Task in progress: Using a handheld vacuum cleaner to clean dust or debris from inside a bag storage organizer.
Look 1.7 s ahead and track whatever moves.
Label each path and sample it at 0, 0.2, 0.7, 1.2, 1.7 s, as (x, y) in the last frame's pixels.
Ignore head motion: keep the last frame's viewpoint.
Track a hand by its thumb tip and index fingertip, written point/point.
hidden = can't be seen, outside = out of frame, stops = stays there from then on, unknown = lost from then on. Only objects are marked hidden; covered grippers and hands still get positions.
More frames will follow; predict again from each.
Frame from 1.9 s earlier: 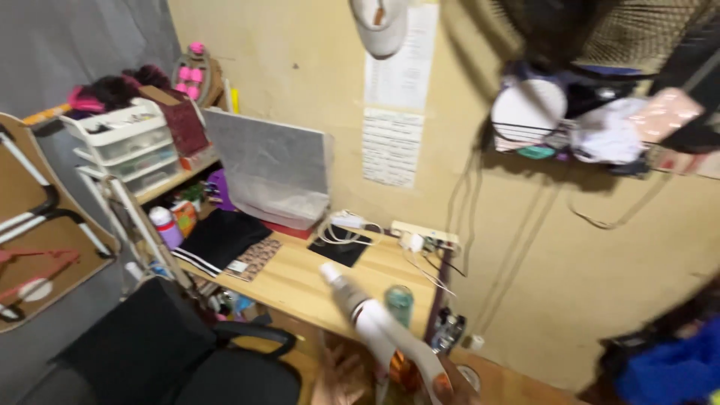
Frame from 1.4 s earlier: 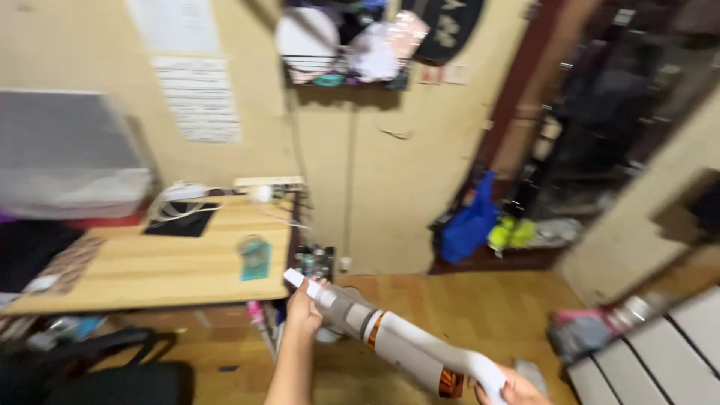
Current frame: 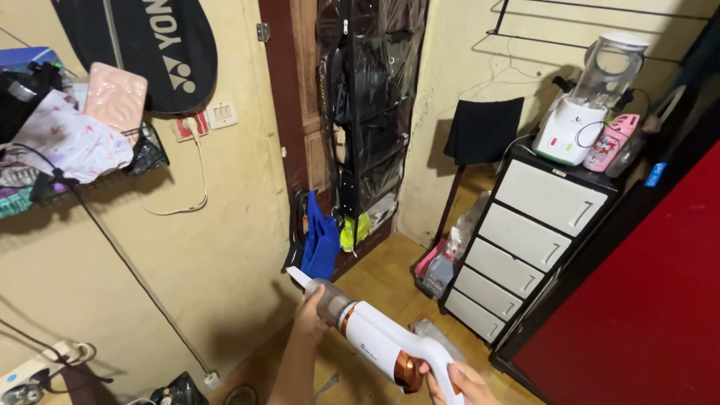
white and copper handheld vacuum: (377, 337) (367, 326) (360, 316) (394, 333) (447, 312)
left hand: (318, 284)/(322, 282) (326, 282)/(319, 277) (341, 286)/(336, 283) (331, 259)/(335, 268) (383, 252)/(378, 253)
right hand: (453, 364)/(424, 369) (435, 361)/(409, 363) (416, 366)/(394, 358) (464, 381)/(436, 382) (524, 342)/(484, 330)

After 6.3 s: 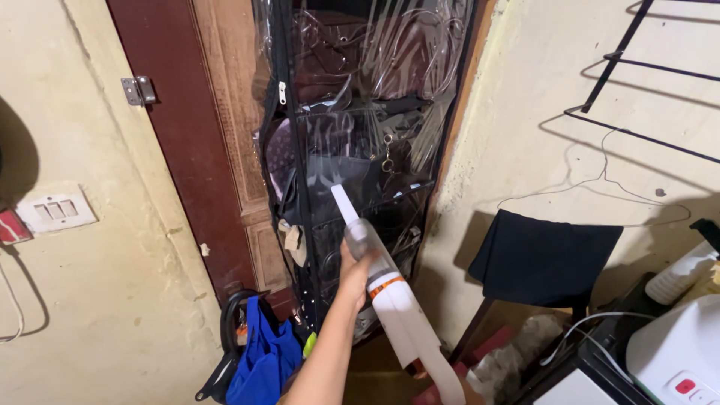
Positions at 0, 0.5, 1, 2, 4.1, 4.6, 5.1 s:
white and copper handheld vacuum: (399, 315) (398, 328) (401, 285) (409, 273) (426, 318) (435, 301) (456, 255)
left hand: (377, 251)/(357, 231) (375, 265)/(355, 248) (380, 216)/(358, 193) (390, 202)/(365, 180) (411, 251)/(388, 233) (419, 235)/(395, 215) (440, 189)/(421, 169)

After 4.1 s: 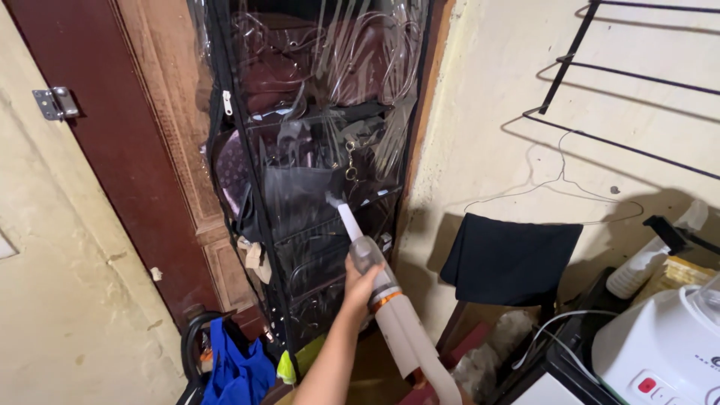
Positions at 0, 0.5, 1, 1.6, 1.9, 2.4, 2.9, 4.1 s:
white and copper handheld vacuum: (401, 330) (409, 312) (427, 263) (437, 261) (436, 239) (435, 239) (437, 247) (453, 274)
left hand: (382, 261)/(359, 243) (390, 244)/(365, 224) (408, 197)/(388, 178) (418, 194)/(398, 175) (417, 175)/(396, 162) (413, 174)/(395, 162) (415, 178)/(394, 166) (447, 250)/(426, 237)

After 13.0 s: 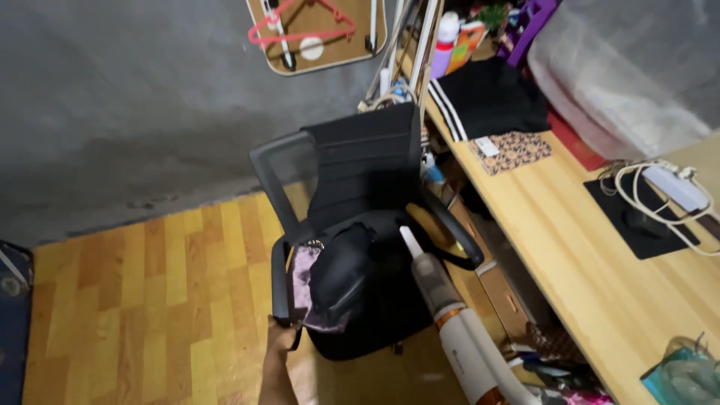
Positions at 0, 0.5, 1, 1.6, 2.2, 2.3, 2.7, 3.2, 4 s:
black office chair: (358, 231) (333, 245) (327, 365) outside outside outside outside outside outside
black leather handbag: (341, 268) (341, 268) (341, 268) (341, 268) (341, 268) (341, 268) (341, 268) outside outside
left hand: (303, 316)/(269, 306) (361, 374)/(330, 373) outside outside outside outside outside outside outside

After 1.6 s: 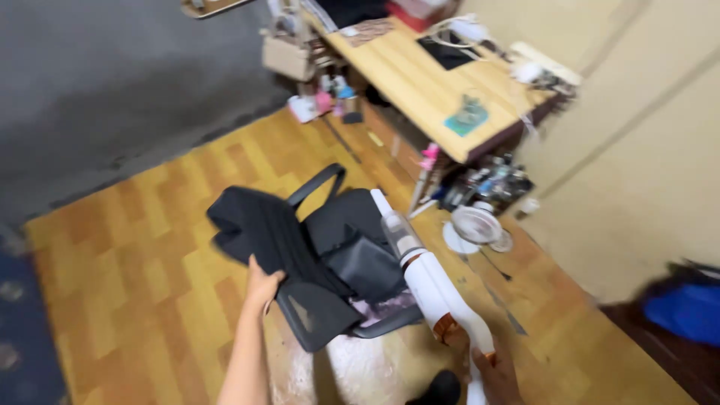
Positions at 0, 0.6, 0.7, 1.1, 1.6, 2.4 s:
white and copper handheld vacuum: (430, 287) (544, 318) (569, 331) (625, 368) (635, 376) (616, 362)
black office chair: (315, 259) (396, 277) (406, 277) (443, 264) (447, 253) (447, 253)
black leather handbag: (366, 267) (366, 267) (366, 267) (366, 267) (445, 293) (459, 284)
left hand: (283, 273)/(262, 252) (359, 268)/(344, 255) (371, 254)/(353, 240) (475, 260)/(470, 230) (484, 329)/(470, 307) (474, 293)/(470, 288)
right hand: (473, 350)/(474, 335) (584, 401)/(580, 389) outside outside outside outside

